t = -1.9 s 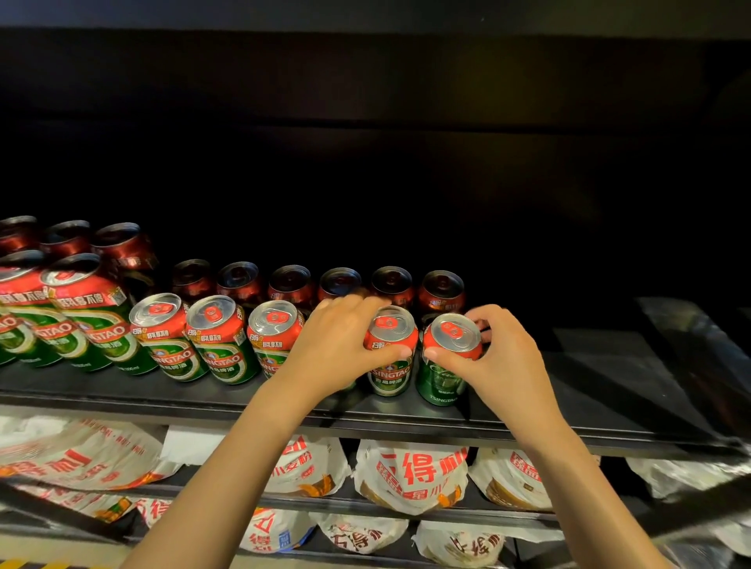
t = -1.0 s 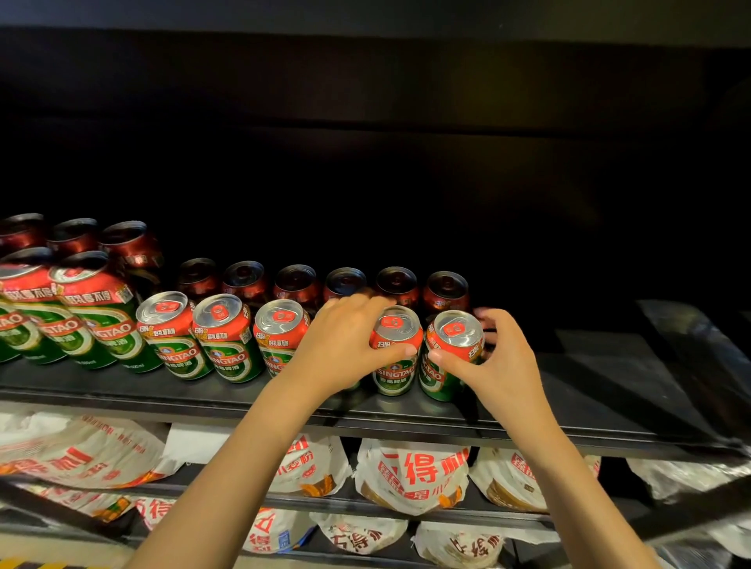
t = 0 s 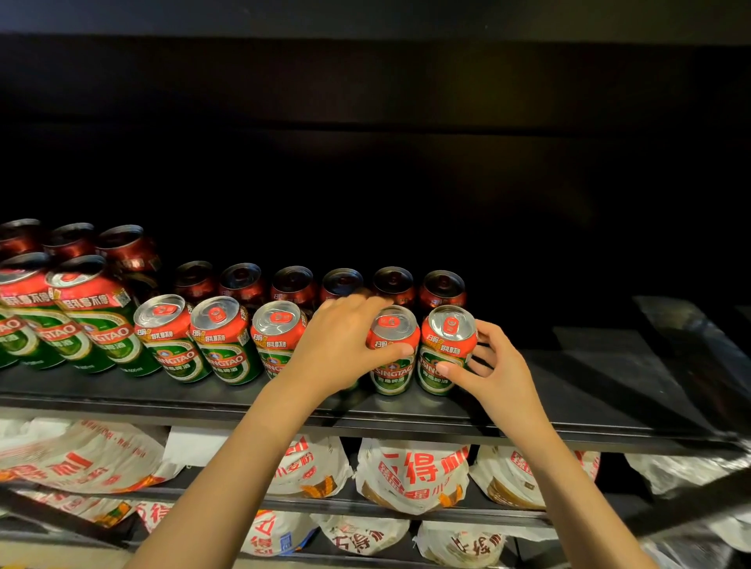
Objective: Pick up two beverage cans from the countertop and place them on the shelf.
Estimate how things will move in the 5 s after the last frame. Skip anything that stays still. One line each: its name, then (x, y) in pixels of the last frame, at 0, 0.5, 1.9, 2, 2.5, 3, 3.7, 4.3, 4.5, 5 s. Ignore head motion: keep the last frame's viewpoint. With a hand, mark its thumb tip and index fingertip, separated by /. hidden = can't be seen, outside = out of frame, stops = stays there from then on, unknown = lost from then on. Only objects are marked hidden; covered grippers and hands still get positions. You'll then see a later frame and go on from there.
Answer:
left hand: (411, 343)/(393, 295) (411, 344)/(394, 294) (507, 509)/(524, 446) outside/(607, 546) unknown
right hand: (437, 369)/(458, 322) (436, 376)/(458, 324) (565, 567)/(583, 514) outside unknown

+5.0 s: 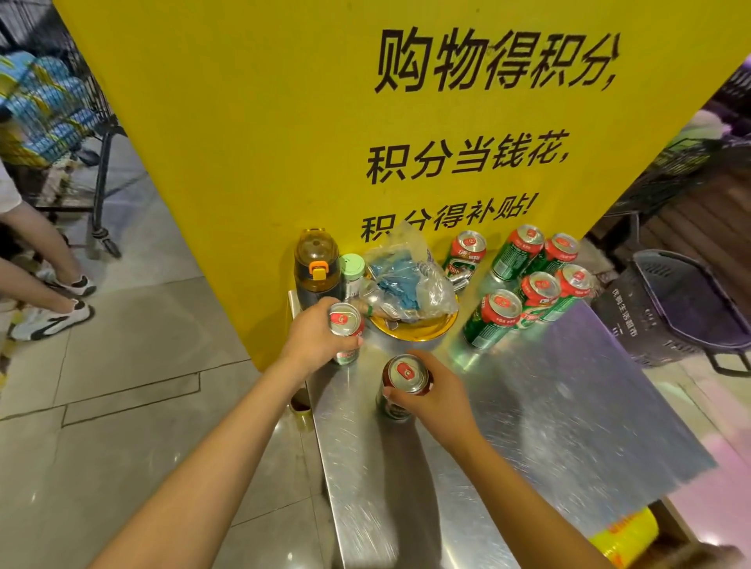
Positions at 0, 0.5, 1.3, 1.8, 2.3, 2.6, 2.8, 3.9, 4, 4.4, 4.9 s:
red and green beer can: (344, 332) (277, 454) hidden hidden hidden hidden hidden hidden hidden hidden hidden
red and green beer can: (402, 386) (382, 444) outside hidden hidden hidden hidden hidden hidden hidden hidden
left hand: (364, 341)/(345, 308) (303, 482)/(274, 430) unknown
right hand: (382, 391)/(400, 357) (362, 471)/(375, 430) unknown

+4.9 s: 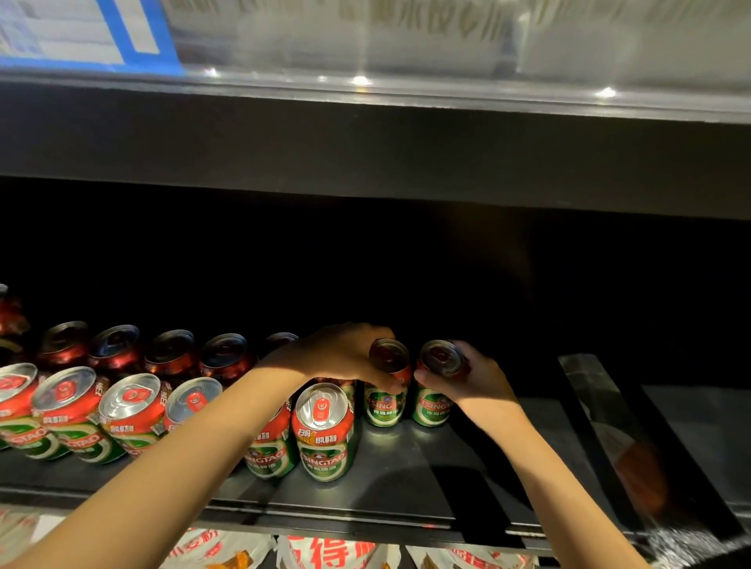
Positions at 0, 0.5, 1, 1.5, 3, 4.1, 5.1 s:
right hand: (413, 374)/(430, 350) (421, 377)/(435, 350) (422, 377)/(435, 351) (420, 382)/(453, 341) unknown

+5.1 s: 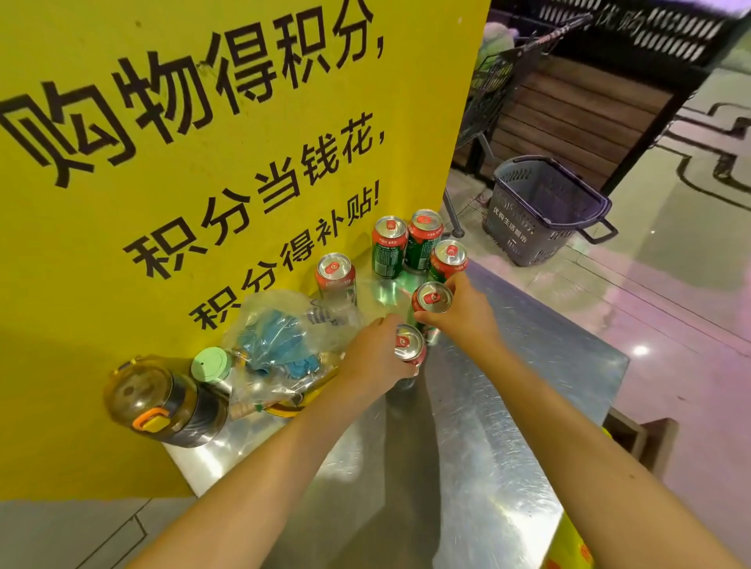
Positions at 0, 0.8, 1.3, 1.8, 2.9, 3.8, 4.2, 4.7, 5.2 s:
red and green beer can: (405, 355) (243, 548) hidden hidden hidden hidden hidden hidden hidden
red and green beer can: (429, 309) (364, 478) hidden hidden hidden hidden hidden hidden hidden
left hand: (419, 368)/(403, 323) outside/(236, 493) unknown
right hand: (415, 314)/(442, 285) (346, 485)/(354, 426) unknown

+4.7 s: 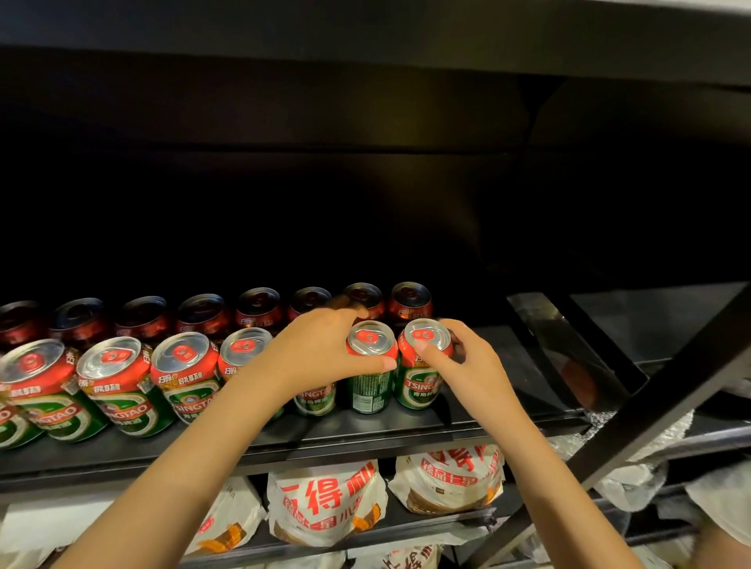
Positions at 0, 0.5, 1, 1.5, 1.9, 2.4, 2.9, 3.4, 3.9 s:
red and green beer can: (371, 367) (367, 368) (367, 372) (366, 367) (366, 366) (362, 361) (365, 362) (413, 432) hidden
red and green beer can: (422, 364) (421, 363) (420, 362) (418, 360) (416, 360) (413, 360) (416, 361) (469, 413) hidden
left hand: (397, 363)/(371, 325) (384, 365)/(381, 328) (395, 367)/(353, 344) (380, 359)/(387, 325) (390, 361)/(374, 334) (386, 352)/(381, 319) (384, 339)/(372, 308) outside unknown
right hand: (416, 346)/(422, 324) (419, 348)/(421, 323) (414, 359)/(423, 324) (411, 356)/(422, 324) (412, 355)/(419, 323) (413, 358)/(419, 324) (428, 358)/(458, 315) outside unknown

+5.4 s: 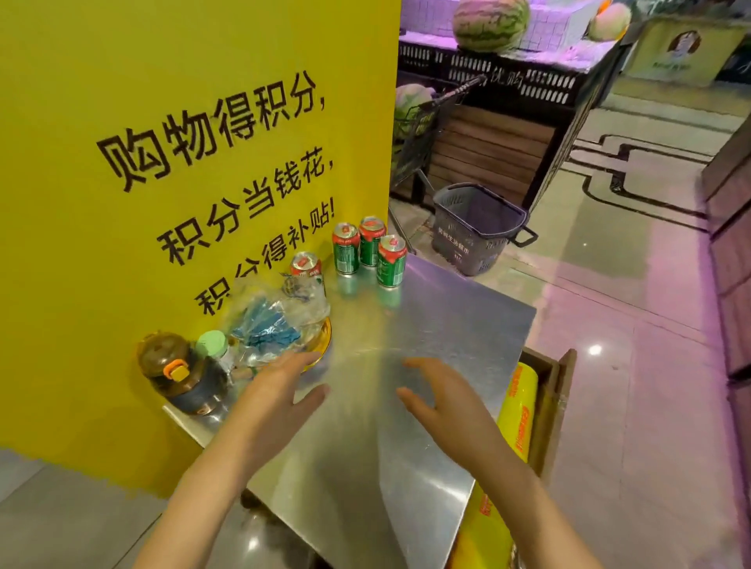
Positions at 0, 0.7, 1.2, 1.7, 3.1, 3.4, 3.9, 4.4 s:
red and green beer can: (306, 273) (306, 256) (309, 261) (315, 241) hidden hidden hidden hidden
red and green beer can: (391, 262) (391, 262) (389, 260) (398, 269) outside hidden hidden hidden
left hand: (331, 381)/(327, 348) (325, 260)/(317, 237) (318, 279)/(318, 251) (323, 260)/(324, 230) unknown
right hand: (397, 387)/(401, 356) (377, 257)/(392, 237) (379, 255)/(393, 237) (383, 264)/(401, 251) outside unknown

